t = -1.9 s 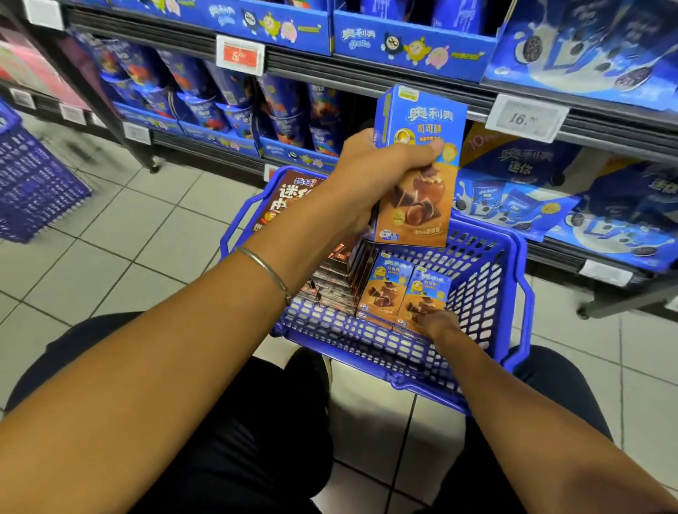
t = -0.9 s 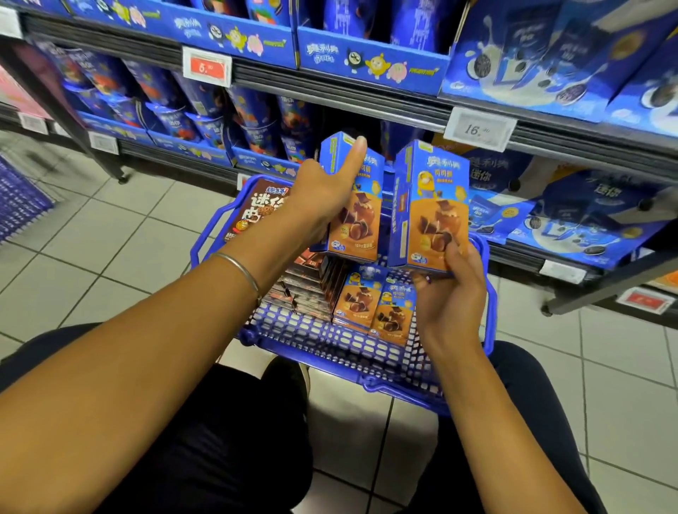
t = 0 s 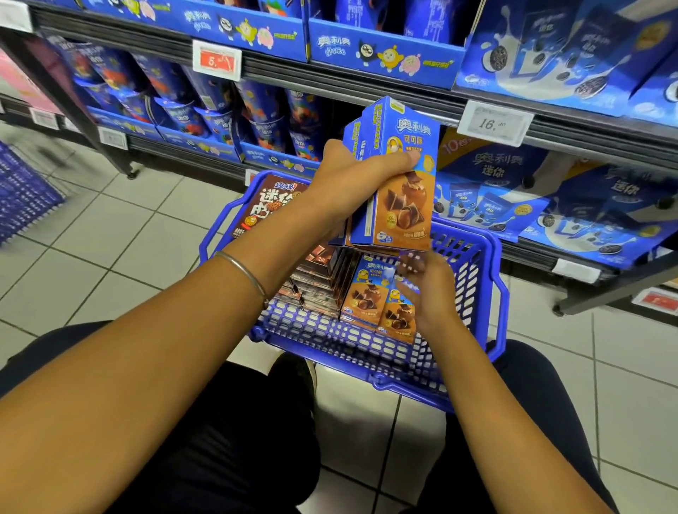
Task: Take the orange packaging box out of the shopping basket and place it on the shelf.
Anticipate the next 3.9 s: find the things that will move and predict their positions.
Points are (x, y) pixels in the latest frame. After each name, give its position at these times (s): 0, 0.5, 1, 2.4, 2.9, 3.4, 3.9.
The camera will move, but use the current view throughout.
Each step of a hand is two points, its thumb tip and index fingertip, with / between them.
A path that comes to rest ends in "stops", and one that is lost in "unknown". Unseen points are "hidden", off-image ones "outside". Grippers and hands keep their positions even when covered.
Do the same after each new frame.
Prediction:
orange and blue Oreo box: (352, 185) (346, 174) (342, 169) (360, 170) (349, 167) (340, 172) (344, 168)
orange and blue Oreo box: (400, 178) (399, 171) (390, 168) (382, 165) (372, 163) (362, 168) (366, 163)
orange and blue Oreo box: (368, 291) (365, 291) (381, 276) (431, 177) (417, 174) (408, 178) (411, 173)
left hand: (417, 154)/(372, 154) (409, 149)/(377, 154) (402, 128)/(388, 151) (415, 117)/(370, 146) (429, 162)/(336, 127) (410, 167)/(342, 141) (420, 161)/(357, 141)
right hand: (420, 244)/(404, 248) (359, 301)/(374, 307) (394, 274)/(390, 277) (428, 206)/(417, 194) (449, 212)/(410, 210) (387, 314)/(403, 318) (398, 311)/(409, 316)

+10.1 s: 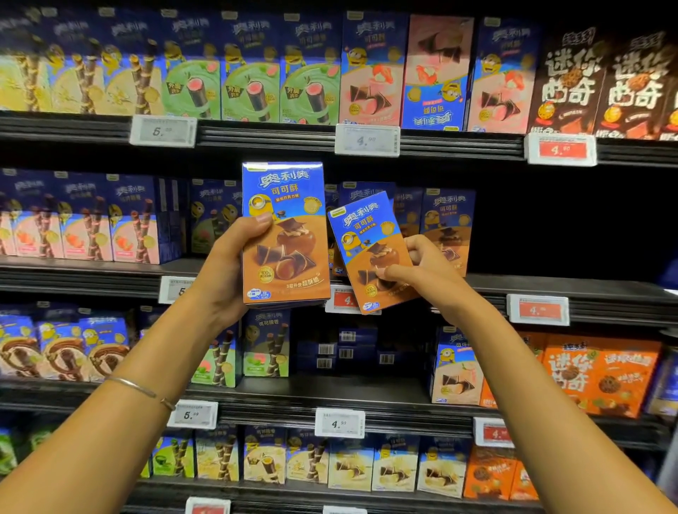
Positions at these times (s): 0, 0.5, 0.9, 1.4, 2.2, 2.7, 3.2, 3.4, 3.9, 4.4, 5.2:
orange and blue Oreo box: hidden hidden hidden (330, 244) (343, 247) hidden hidden hidden hidden hidden (302, 279)
orange and blue Oreo box: (285, 232) (283, 233) (289, 233) (285, 226) (302, 229) (298, 232) (299, 229) (300, 228) (310, 231) (311, 237) (359, 272)
orange and blue Oreo box: (374, 252) (372, 252) (378, 248) (383, 240) (387, 235) (424, 228) (409, 235) (407, 235) (400, 232) (399, 232) (416, 235)
left hand: (268, 220)/(292, 217) (266, 221)/(291, 219) (271, 221)/(296, 217) (273, 216)/(301, 217) (291, 218)/(319, 220) (283, 221)/(310, 219) (285, 218)/(312, 218) (288, 217)/(312, 217) (301, 218)/(323, 218) (300, 224)/(322, 224) (312, 241)/(316, 242)
right hand: (374, 269)/(391, 253) (370, 267)/(385, 249) (375, 266)/(396, 247) (380, 262)/(388, 248) (380, 253)/(384, 246) (415, 246)/(440, 233) (404, 250)/(425, 237) (400, 250)/(422, 237) (395, 247)/(423, 237) (398, 244)/(433, 229) (363, 265)/(368, 265)

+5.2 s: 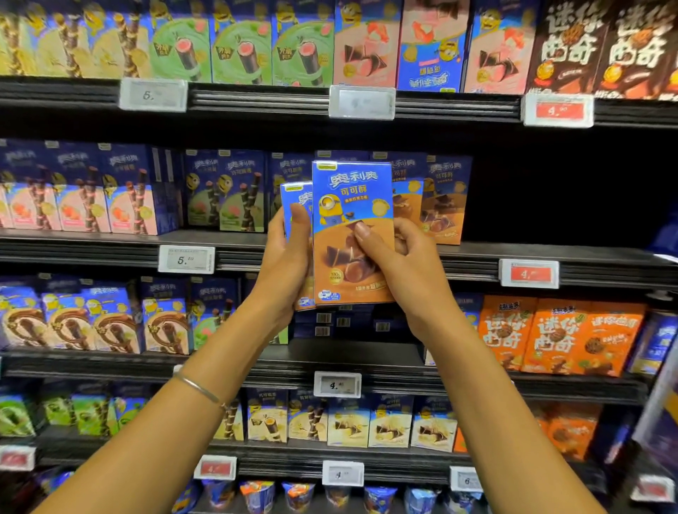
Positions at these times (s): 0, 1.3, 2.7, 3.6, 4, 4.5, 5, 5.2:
orange and blue Oreo box: (299, 244) (317, 213) (361, 206) (452, 212) (446, 216) (442, 194) (445, 202) (443, 202)
orange and blue Oreo box: (354, 233) (453, 200) (484, 184) stops
left hand: (307, 203)/(312, 208) (307, 181)/(307, 191) (349, 170)/(335, 175) (355, 166)/(342, 157) (365, 176)/(342, 164) (364, 201)/(341, 181) (367, 201)/(313, 169) (375, 213)/(304, 176)
right hand: (357, 227)/(363, 229) (443, 204)/(490, 186) (358, 217)/(381, 196) (448, 223)/(473, 203) (445, 224)/(470, 206) (442, 203)/(472, 183) (438, 219)/(483, 195) (438, 221)/(485, 197)

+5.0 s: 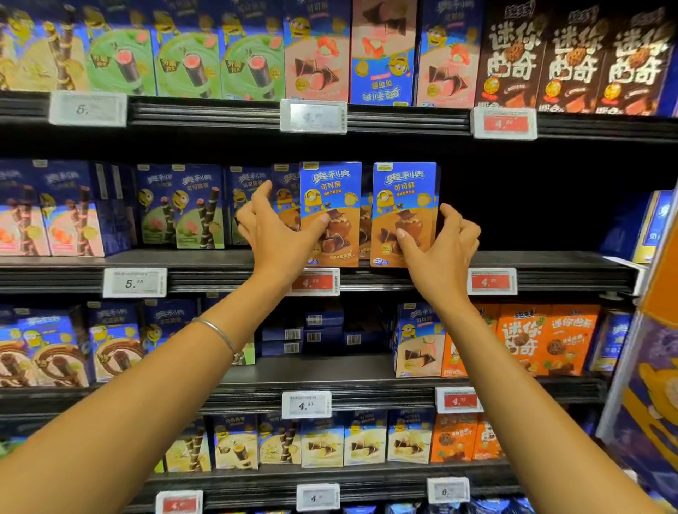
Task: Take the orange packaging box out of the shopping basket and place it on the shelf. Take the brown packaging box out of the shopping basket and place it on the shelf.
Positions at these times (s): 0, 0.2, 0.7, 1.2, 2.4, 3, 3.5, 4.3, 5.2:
orange and blue Oreo box: (331, 214) (330, 214) (334, 214) (336, 213) (335, 243) hidden hidden hidden hidden
orange and blue Oreo box: (404, 214) (402, 214) (399, 214) (396, 213) (396, 238) hidden hidden hidden hidden
left hand: (326, 215)/(270, 183) (335, 226)/(261, 191) (345, 233)/(265, 198) (347, 232)/(267, 198) (287, 363)/(268, 333) outside outside outside outside
right hand: (398, 231)/(441, 206) (398, 233)/(443, 208) (394, 231)/(425, 212) (390, 230)/(424, 217) (412, 383)/(416, 361) outside outside outside outside

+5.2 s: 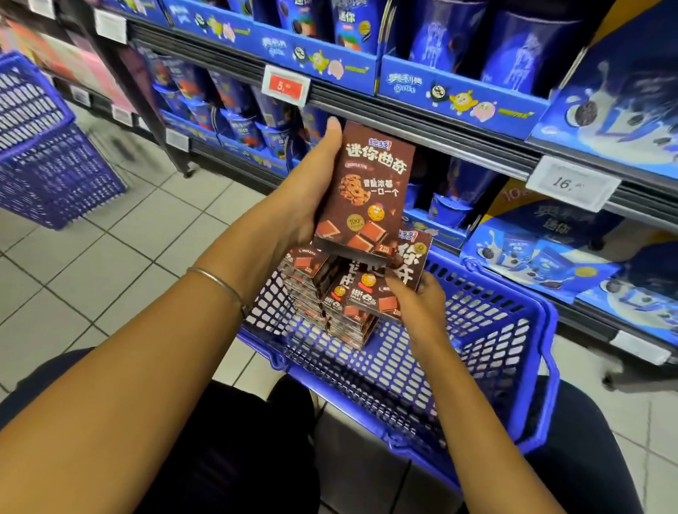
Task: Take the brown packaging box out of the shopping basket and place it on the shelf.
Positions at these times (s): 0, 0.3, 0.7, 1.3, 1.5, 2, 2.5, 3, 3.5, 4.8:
brown mini cookie box: (366, 193) (347, 186) (346, 204) (333, 164) (330, 160) (336, 154) (332, 149) (360, 175) (377, 187) (368, 251)
brown mini cookie box: (390, 273) (433, 219) (397, 192) (379, 188) (378, 189) (384, 185) (377, 176) (384, 204) (399, 193) (379, 234)
brown mini cookie box: (347, 297) (347, 297) (347, 297) (357, 291) (358, 290) (364, 290) (428, 271) (445, 219) (450, 220) (384, 168)
brown mini cookie box: hidden hidden hidden hidden hidden hidden (364, 302) (364, 302) (364, 302) (413, 290)
left hand: (338, 117)/(368, 167) (329, 107)/(343, 162) (378, 130)/(389, 181) (386, 164)/(354, 164) (385, 165)/(351, 165) (389, 156)/(350, 159) (385, 140)/(354, 153) (417, 172)/(373, 174) (444, 182)/(354, 174) (385, 151)/(394, 163)
right hand: (387, 272)/(399, 269) (437, 224)/(451, 226) (405, 201)/(404, 200) (363, 271)/(381, 282) (361, 283)/(381, 291) (356, 298)/(382, 302) (426, 284)/(431, 277) (443, 235)/(435, 225) (437, 233)/(441, 218) (415, 297)/(416, 296)

